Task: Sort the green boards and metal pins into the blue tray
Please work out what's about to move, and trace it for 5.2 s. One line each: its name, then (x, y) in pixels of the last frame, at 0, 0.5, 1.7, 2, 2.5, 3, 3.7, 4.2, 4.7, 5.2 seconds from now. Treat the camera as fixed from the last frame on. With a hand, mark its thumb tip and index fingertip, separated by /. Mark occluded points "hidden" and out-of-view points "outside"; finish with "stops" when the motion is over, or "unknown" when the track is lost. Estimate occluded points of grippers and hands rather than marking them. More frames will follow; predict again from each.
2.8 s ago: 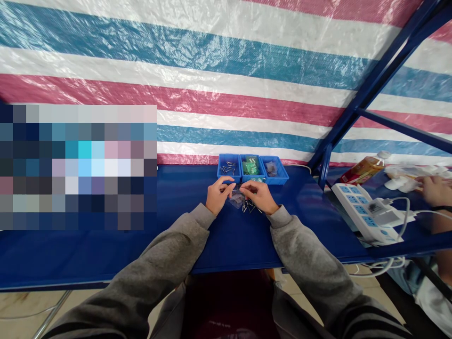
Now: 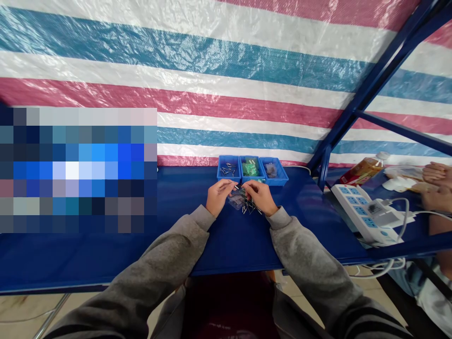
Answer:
left hand: (236, 184)/(235, 186) (236, 187)/(240, 186) (234, 169)/(235, 160) (238, 191)/(240, 190) (247, 217)/(243, 209) (247, 212)/(244, 209) (241, 199)/(239, 201) (237, 187)/(238, 189) (236, 183)/(237, 183) (239, 187)/(239, 186)
right hand: (243, 185)/(243, 190) (247, 181)/(244, 185) (248, 181)/(245, 181) (247, 190)/(249, 192) (249, 188)/(250, 189) (249, 186)/(249, 189) (246, 184)/(245, 189) (244, 186)/(244, 189) (245, 183)/(243, 187) (247, 182)/(245, 185)

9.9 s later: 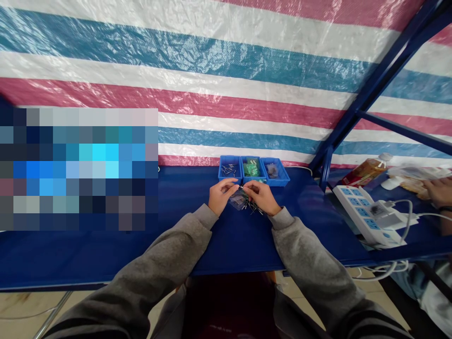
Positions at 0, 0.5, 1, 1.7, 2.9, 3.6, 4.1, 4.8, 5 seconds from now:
small green circuit board: hidden hidden hidden (250, 192) (242, 184) stops
left hand: (239, 186)/(238, 182) (237, 183)/(238, 184) (231, 167)/(234, 158) (239, 195)/(240, 193) (237, 183)/(239, 180) (241, 186)/(240, 188) (239, 184)/(240, 183) (242, 186)/(239, 187) (239, 184)/(236, 177)
right hand: (243, 188)/(243, 191) (247, 183)/(245, 186) (250, 181)/(247, 185) (248, 198)/(247, 190) (246, 187)/(244, 187) (247, 185)/(245, 186) (246, 186)/(244, 187) (248, 184)/(247, 180) (249, 185)/(243, 183)

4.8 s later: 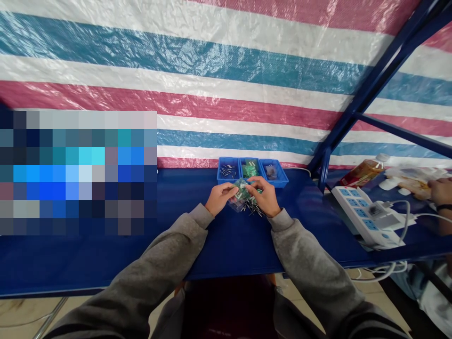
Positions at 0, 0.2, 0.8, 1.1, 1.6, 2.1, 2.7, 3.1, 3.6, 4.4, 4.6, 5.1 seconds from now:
small green circuit board: (242, 187) (239, 187) (241, 187) (240, 187) (258, 171) (251, 171) (251, 171) hidden hidden hidden hidden hidden
small metal pin: hidden hidden hidden hidden hidden hidden hidden hidden (241, 196) (240, 188) stops
left hand: (240, 188)/(238, 188) (238, 186)/(235, 178) (238, 186)/(234, 177) (231, 179)/(235, 185) (235, 184)/(237, 189) (235, 185)/(237, 190) (232, 183)/(233, 187) (245, 210)/(237, 209) (242, 209)/(238, 211) (236, 188)/(235, 192) stops
right hand: (246, 185)/(246, 182) (248, 187)/(242, 184) (249, 185)/(243, 178) (247, 185)/(245, 188) (266, 171)/(262, 171) (261, 175)/(254, 172) (257, 181)/(252, 179) (248, 197)/(249, 198) (243, 195)/(245, 196) (245, 187)/(244, 190) stops

